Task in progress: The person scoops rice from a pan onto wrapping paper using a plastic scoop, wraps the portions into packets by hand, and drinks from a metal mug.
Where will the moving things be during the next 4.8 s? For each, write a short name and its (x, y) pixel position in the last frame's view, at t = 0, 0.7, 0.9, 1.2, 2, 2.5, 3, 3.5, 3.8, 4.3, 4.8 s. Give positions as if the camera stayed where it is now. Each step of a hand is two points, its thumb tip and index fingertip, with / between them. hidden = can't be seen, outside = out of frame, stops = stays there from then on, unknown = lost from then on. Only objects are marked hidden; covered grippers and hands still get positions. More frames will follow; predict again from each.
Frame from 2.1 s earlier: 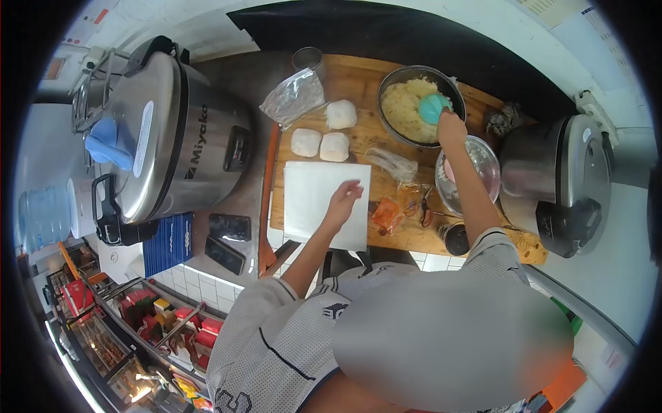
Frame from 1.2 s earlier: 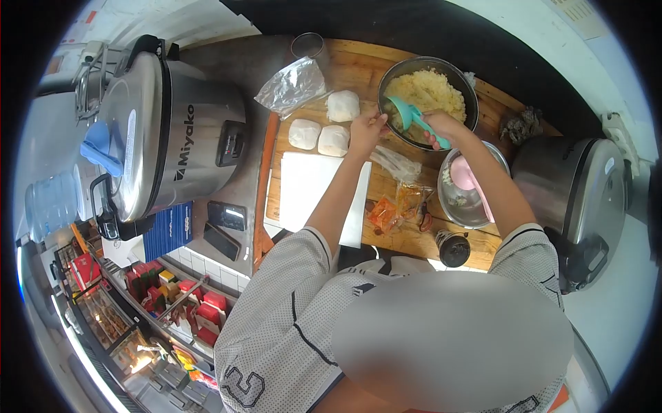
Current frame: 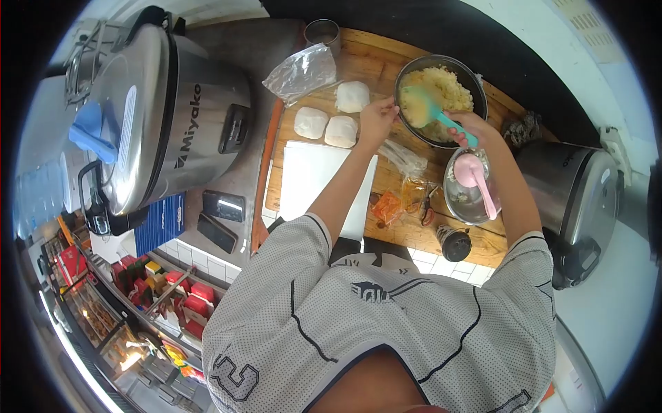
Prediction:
teal plastic rice scoop: (435, 113) (361, 191) (329, 200) (330, 191) (323, 197) (450, 124) (445, 129) stops
left hand: (397, 107)/(396, 98) (303, 220)/(294, 184) (289, 217)/(294, 180) (290, 215)/(295, 178) (293, 211)/(295, 173) (292, 222)/(288, 217) (284, 225)/(279, 229) (282, 224)/(279, 225) (309, 245)/(307, 233) (303, 228)/(306, 224) (302, 227)/(305, 223)
right hand: (447, 114)/(445, 119) (376, 205)/(368, 205) (340, 222)/(338, 204) (339, 216)/(335, 200) (341, 220)/(327, 205) (451, 140)/(463, 130) (335, 240)/(329, 228) (335, 241)/(332, 234) (334, 236)/(334, 233) (331, 233)/(333, 230) (329, 237)/(331, 228)

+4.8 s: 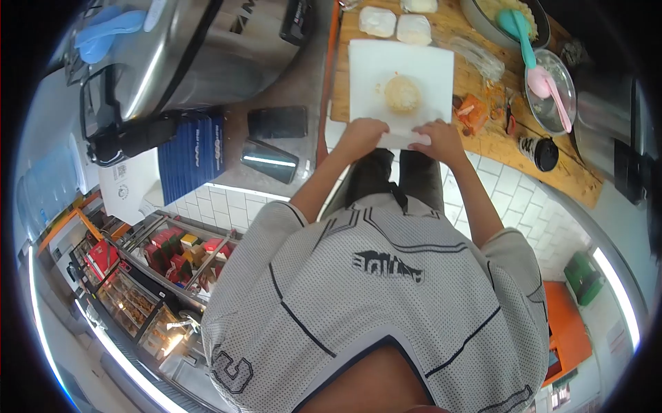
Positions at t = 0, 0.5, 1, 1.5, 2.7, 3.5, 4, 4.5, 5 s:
left hand: (382, 134)/(385, 130) (371, 127)/(370, 124) (355, 112)/(343, 113) (358, 93)/(340, 70) (406, 103)/(411, 98) (375, 108)/(383, 101) (379, 89)/(379, 72) (378, 104)/(381, 93) (409, 84)/(398, 81)
right hand: (417, 143)/(418, 132) (429, 134)/(426, 131) (431, 100)/(435, 103) (431, 104)/(433, 98) (425, 93)/(428, 92) (428, 114)/(427, 106) (432, 91)/(441, 77) (427, 101)/(422, 94) (427, 102)/(427, 92)

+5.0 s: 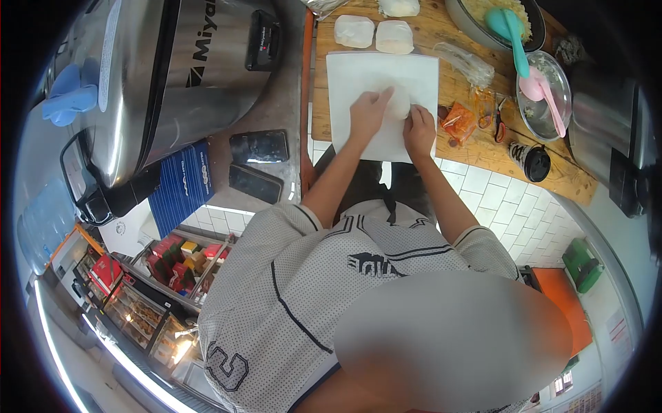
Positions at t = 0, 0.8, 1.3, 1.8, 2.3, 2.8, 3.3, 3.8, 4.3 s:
teal plastic rice scoop: (511, 33) (511, 33) (511, 33) (511, 33) (511, 33) (509, 24) (498, 3) (483, 18) outside
white paper rice wrapper: (396, 103) (424, 77) outside (364, 8) stops
white wrapped rice packet: (399, 6) (399, 6) (399, 6) outside (399, 5) stops
left hand: (389, 100)/(379, 95) (397, 68)/(405, 65) (361, 53)/(343, 24) (372, 51)/(344, 10) (378, 54)/(350, 24) (407, 93)/(374, 61) (468, 12)/(459, 4) (451, 7)/outside outside
right hand: (411, 115)/(410, 105) (421, 81)/(436, 56) (343, 0)/outside outside (390, 12)/outside (522, 49)/(526, 33) (514, 6)/(515, 16) (502, 24)/(497, 25) (546, 51)/(546, 29)

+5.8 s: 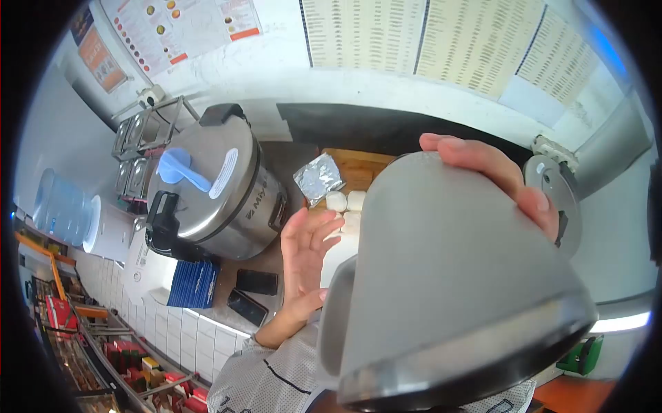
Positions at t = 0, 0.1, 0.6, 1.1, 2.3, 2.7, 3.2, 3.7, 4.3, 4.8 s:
gray metal mug: (455, 284) (459, 321) (453, 412) (437, 412) (440, 227) (466, 204) (465, 210) (391, 176) hidden hidden
left hand: (333, 297)/(300, 207) (324, 311)/(298, 223) (288, 374)/(260, 283) (306, 371)/(338, 349) outside outside (326, 395)/outside (335, 327)/(344, 333) (358, 259)/(357, 257) (383, 228)/(382, 228)
right hand: (457, 249)/(494, 178) (480, 302)/(518, 227) unknown

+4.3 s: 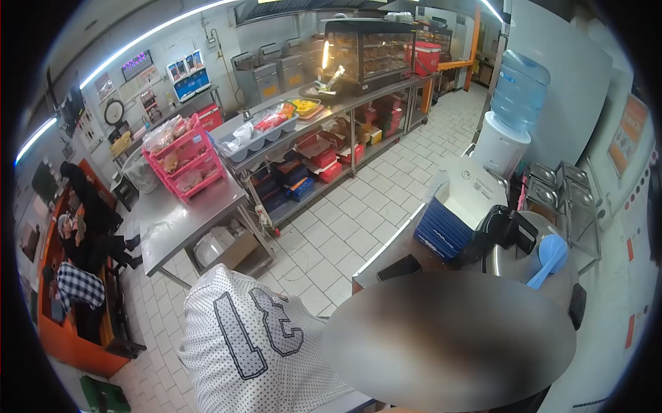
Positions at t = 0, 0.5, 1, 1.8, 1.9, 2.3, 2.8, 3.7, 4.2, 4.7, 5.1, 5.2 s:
left hand: (386, 399)/(387, 398) outside (347, 338)/(347, 329) outside outside outside outside outside outside outside outside (383, 397)/(395, 394)
right hand: (476, 364)/(486, 373) (451, 395)/(460, 402) (279, 392)/(278, 382) outside outside outside outside outside outside outside outside outside

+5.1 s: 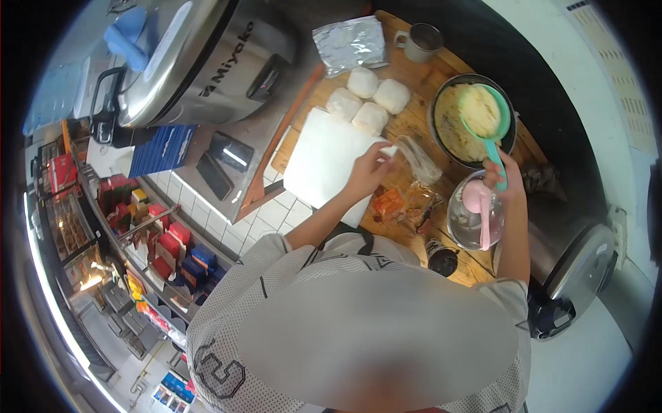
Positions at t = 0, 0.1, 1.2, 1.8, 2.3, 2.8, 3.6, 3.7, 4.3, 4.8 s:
teal plastic rice scoop: (487, 126) (480, 142) (333, 186) (375, 169) (452, 130) stops
left hand: (392, 162)/(391, 146) (352, 178)/(347, 162) (304, 188)/(310, 161) (308, 181)/(296, 154) (308, 183)/(294, 165) (291, 190)/(292, 194) (294, 192)/(297, 187) (292, 192)/(293, 191) (298, 166)/(302, 161) (330, 206)/(344, 204)
right hand: (497, 146)/(493, 154) (488, 163)/(481, 173) (341, 215)/(337, 200) (375, 209)/(379, 192) (405, 177)/(417, 171) (349, 214)/(351, 204) (334, 216)/(337, 214) (335, 217)/(338, 214) (354, 189)/(358, 187) (348, 146)/(352, 134)

